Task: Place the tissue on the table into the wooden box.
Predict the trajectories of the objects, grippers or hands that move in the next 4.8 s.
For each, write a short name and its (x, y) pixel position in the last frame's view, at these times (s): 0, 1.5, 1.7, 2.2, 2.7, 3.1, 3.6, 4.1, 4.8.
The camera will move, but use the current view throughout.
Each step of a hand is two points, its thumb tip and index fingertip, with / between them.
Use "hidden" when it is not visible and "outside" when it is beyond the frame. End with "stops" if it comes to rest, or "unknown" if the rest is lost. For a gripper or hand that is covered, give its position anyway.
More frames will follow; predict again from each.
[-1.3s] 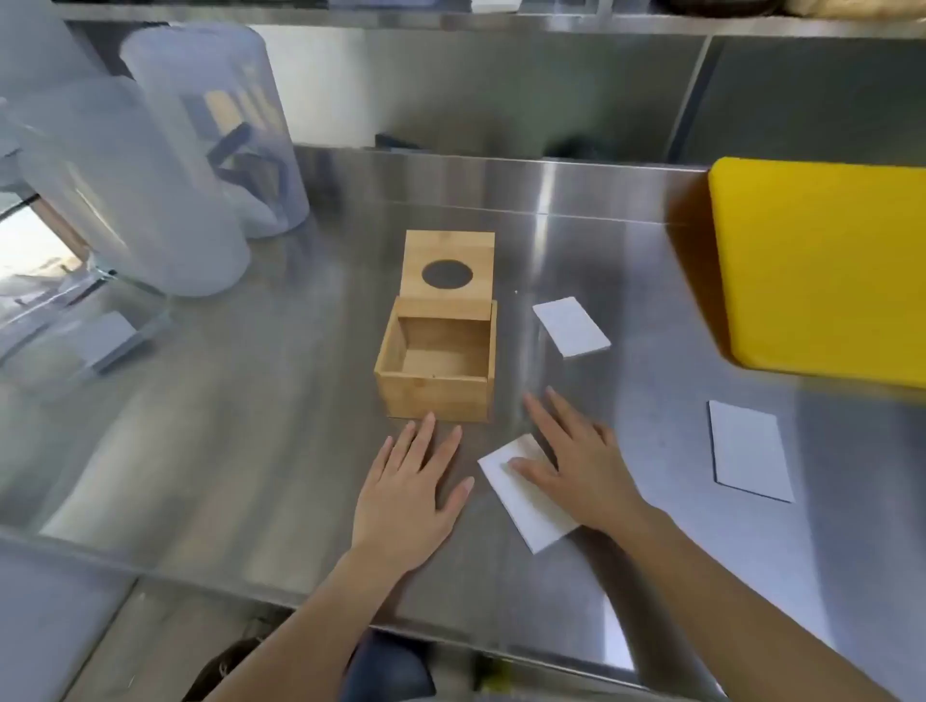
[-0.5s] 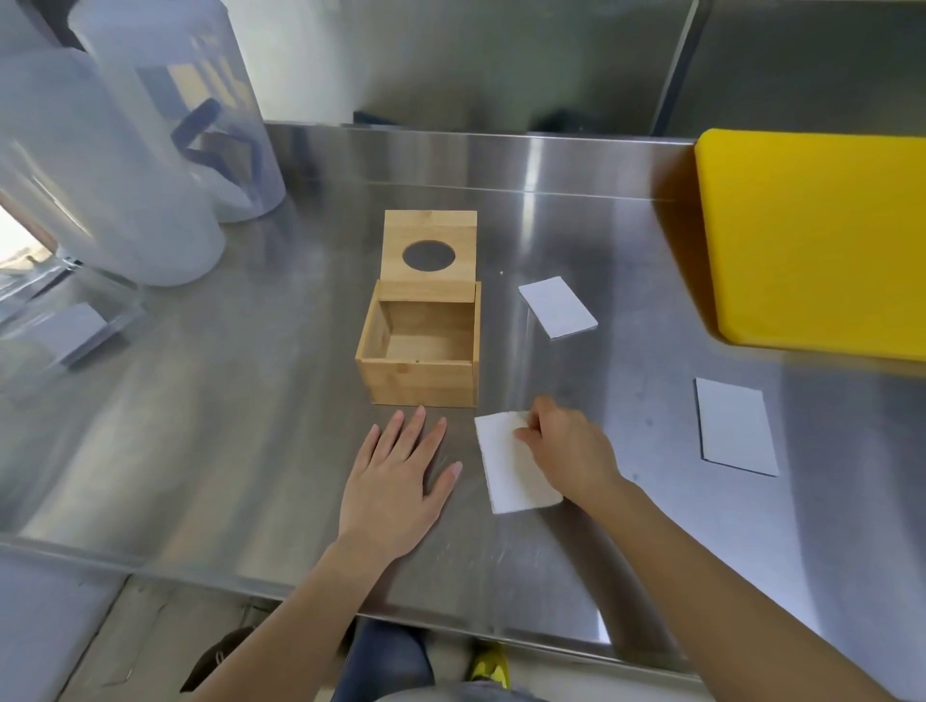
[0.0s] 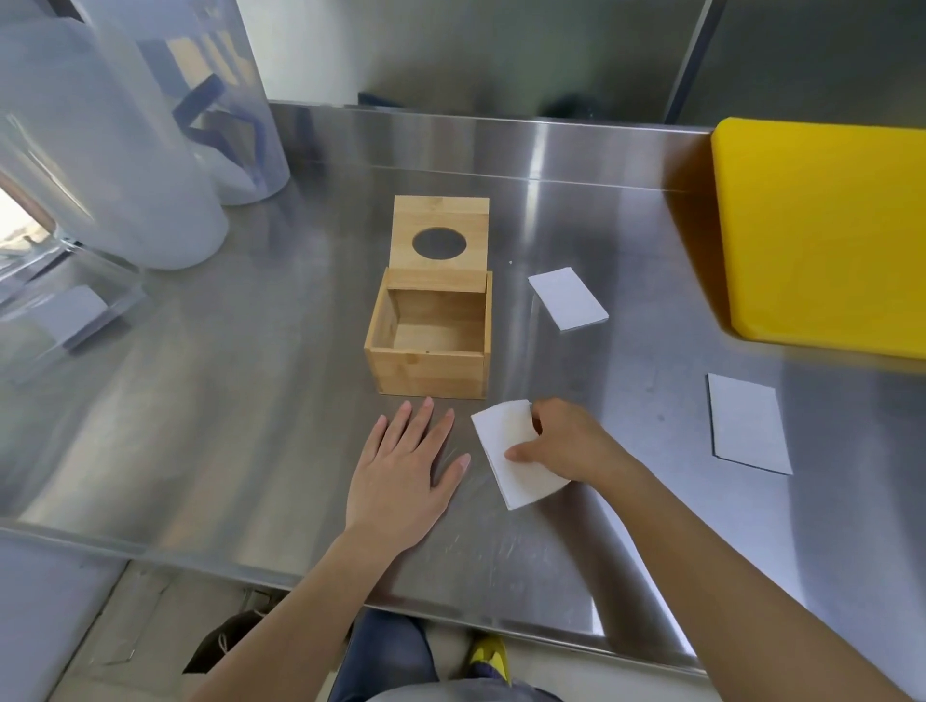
folded white tissue: (512, 453) (427, 345) (414, 345) (431, 347) (431, 347) (431, 347) (431, 347) (431, 347) hidden
folded white tissue: (748, 423) (748, 423) (748, 423) (748, 423) (748, 423) (735, 416) (675, 395) (564, 321) (417, 319)
left hand: (463, 452)/(448, 404) (464, 452)/(449, 415) (464, 452)/(449, 415) (461, 452)/(446, 417) (458, 452)/(444, 416) (460, 454)/(445, 412) (461, 451)/(446, 414) (459, 452)/(445, 420) (460, 455)/(446, 423)
right hand: (506, 448)/(525, 431) (442, 313)/(436, 325) (430, 331)/(422, 338) (419, 321)/(422, 318) (612, 319)/(610, 319) (712, 408)/(776, 402) (698, 384)/(698, 380) (595, 305)/(584, 307) (452, 303)/(437, 311)

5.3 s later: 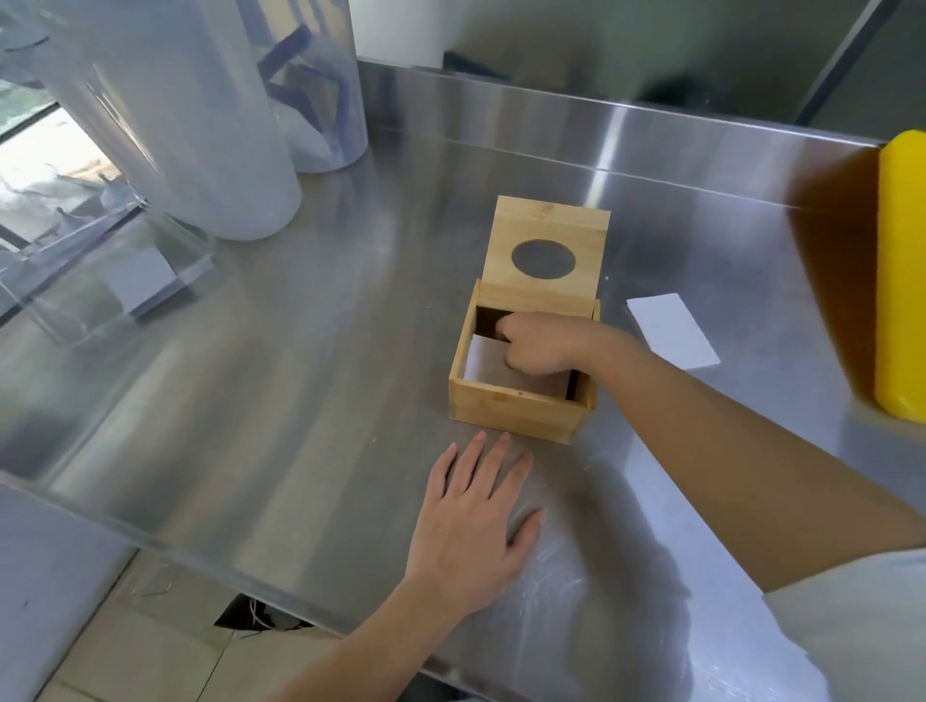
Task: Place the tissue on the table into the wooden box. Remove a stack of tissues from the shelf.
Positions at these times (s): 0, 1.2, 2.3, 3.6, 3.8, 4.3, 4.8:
folded white tissue: (673, 330) (673, 330) (607, 252) (494, 367) (478, 369) (481, 368) (515, 381)
left hand: (537, 507)/(521, 463) (535, 506)/(518, 461) (537, 509)/(522, 463) (538, 506)/(521, 466) (539, 505)/(522, 463) (536, 509)/(523, 465) (569, 71)/(587, 66)
right hand: (519, 350)/(518, 362) (675, 306)/(662, 300) (614, 272)/(607, 244) (522, 360)/(514, 358) (508, 377)/(492, 376) (493, 380)/(486, 363) (553, 153)/(523, 124)

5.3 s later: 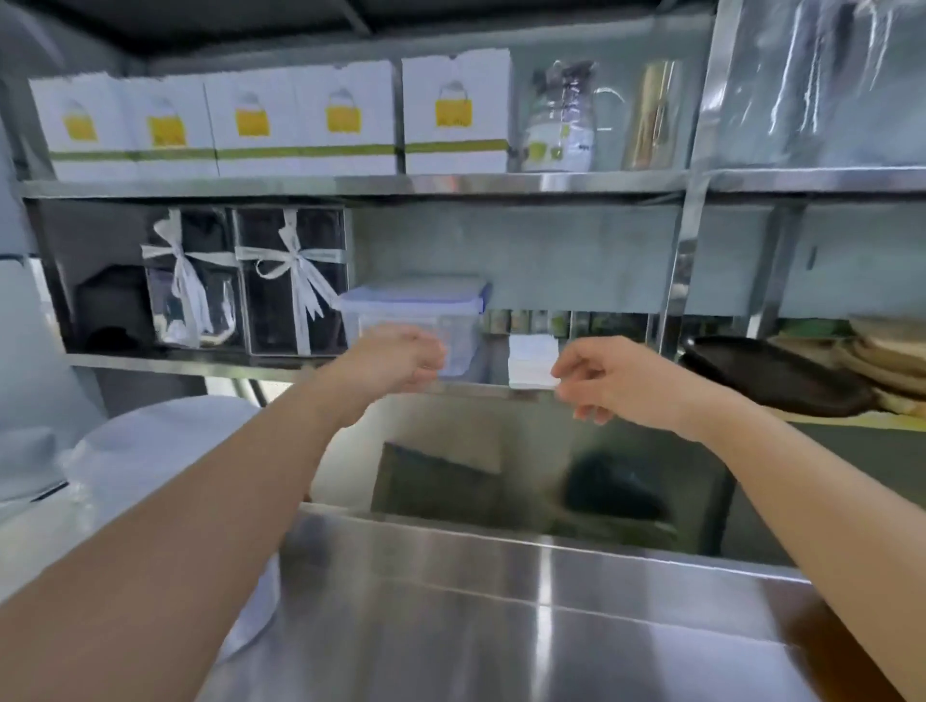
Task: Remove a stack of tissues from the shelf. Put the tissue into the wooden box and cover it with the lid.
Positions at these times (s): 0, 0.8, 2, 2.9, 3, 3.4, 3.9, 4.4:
stack of white tissues: (532, 362) (537, 360) (554, 502) outside outside outside outside outside
left hand: (451, 354)/(451, 357) (531, 358)/(535, 356) (523, 483)/(525, 491) outside outside outside outside outside
right hand: (552, 385)/(547, 379) (550, 354)/(541, 361) (583, 479)/(576, 490) outside outside outside outside outside

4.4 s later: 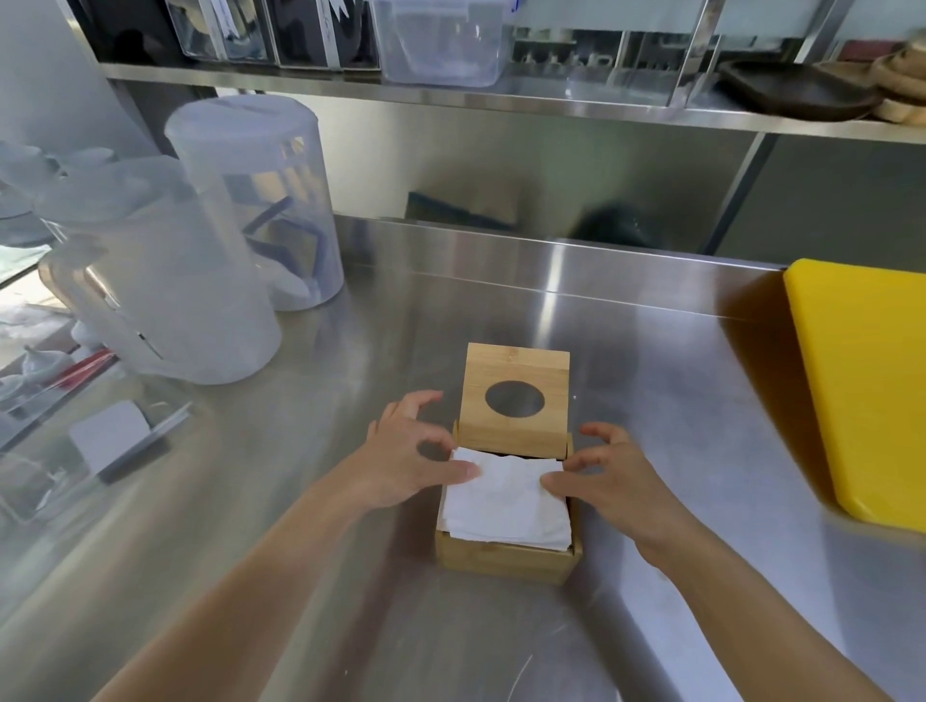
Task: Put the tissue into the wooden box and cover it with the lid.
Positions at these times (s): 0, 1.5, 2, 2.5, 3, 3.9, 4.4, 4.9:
wooden tissue box with hinged lid: (511, 446) (511, 446) (511, 446) (511, 446) (511, 446) (513, 456) (514, 488) (513, 502)
left hand: (490, 475)/(466, 472) (467, 465)/(468, 448) (497, 490)/(496, 499) (464, 491)/(477, 480) (476, 503)/(481, 495) (473, 433)/(485, 404) (452, 434)/(475, 411) (468, 495)/(475, 422)
right hand: (529, 477)/(549, 485) (534, 470)/(544, 490) (542, 490)/(535, 507) (530, 506)/(541, 510) (538, 503)/(533, 512) (557, 444)/(550, 402) (575, 449)/(564, 433) (560, 503)/(527, 452)

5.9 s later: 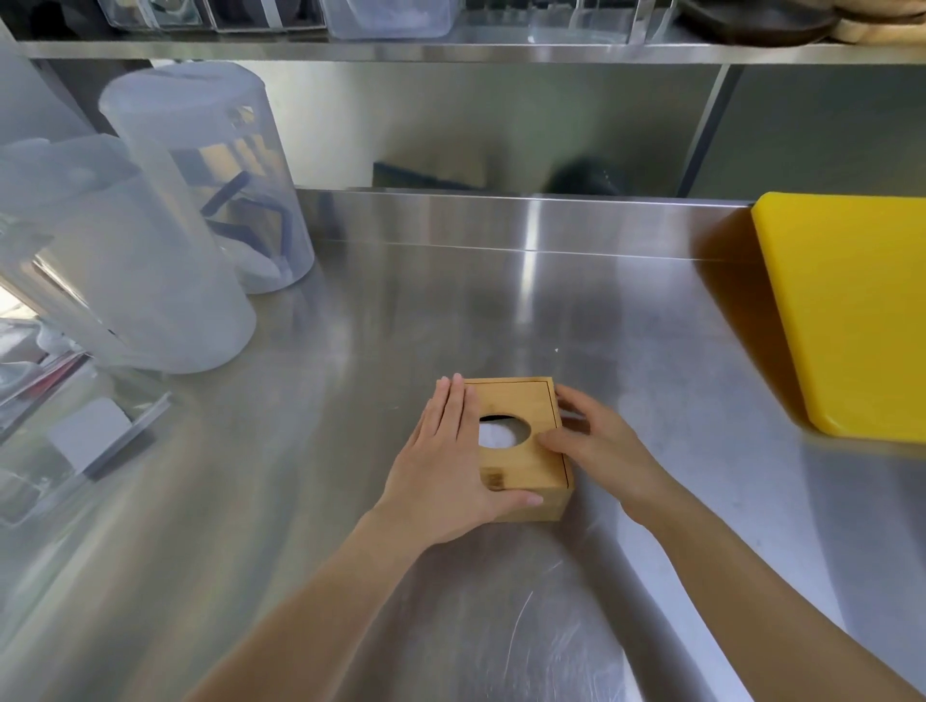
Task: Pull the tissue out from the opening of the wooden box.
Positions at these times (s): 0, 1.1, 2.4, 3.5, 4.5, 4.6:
left hand: (542, 492)/(466, 372) (535, 487)/(473, 372) (537, 489)/(470, 374) (539, 493)/(470, 374) (539, 474)/(488, 383) (528, 461)/(494, 395)
right hand: (538, 431)/(534, 386) (489, 423)/(490, 418) (486, 421)/(484, 436) (499, 420)/(499, 433) (495, 429)/(503, 440) (497, 429)/(510, 438)

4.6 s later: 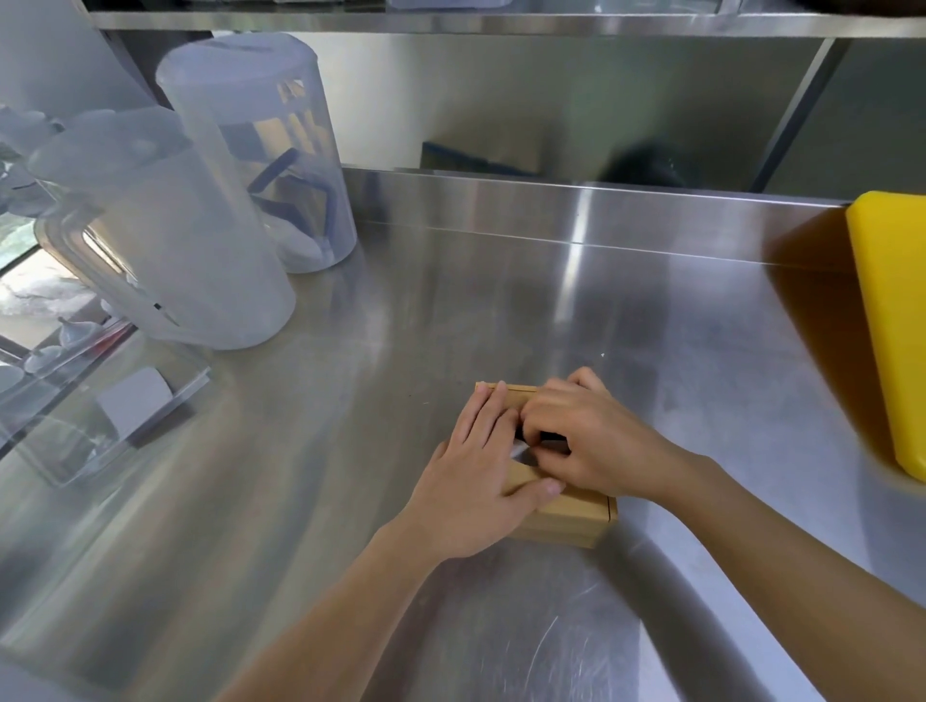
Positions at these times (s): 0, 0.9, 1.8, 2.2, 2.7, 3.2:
single white tissue: (524, 453) (529, 447) (531, 443) (533, 441) (536, 433) (535, 427)
left hand: (565, 482)/(533, 403) (524, 444)/(517, 443) (517, 417)/(515, 432) (524, 443)/(520, 443) (518, 422)/(524, 432) (508, 421)/(517, 427)
right hand: (533, 441)/(546, 451) (542, 440)/(533, 446) (542, 423)/(535, 433) (552, 421)/(550, 431) (557, 415)/(558, 422) (544, 430)/(552, 417)

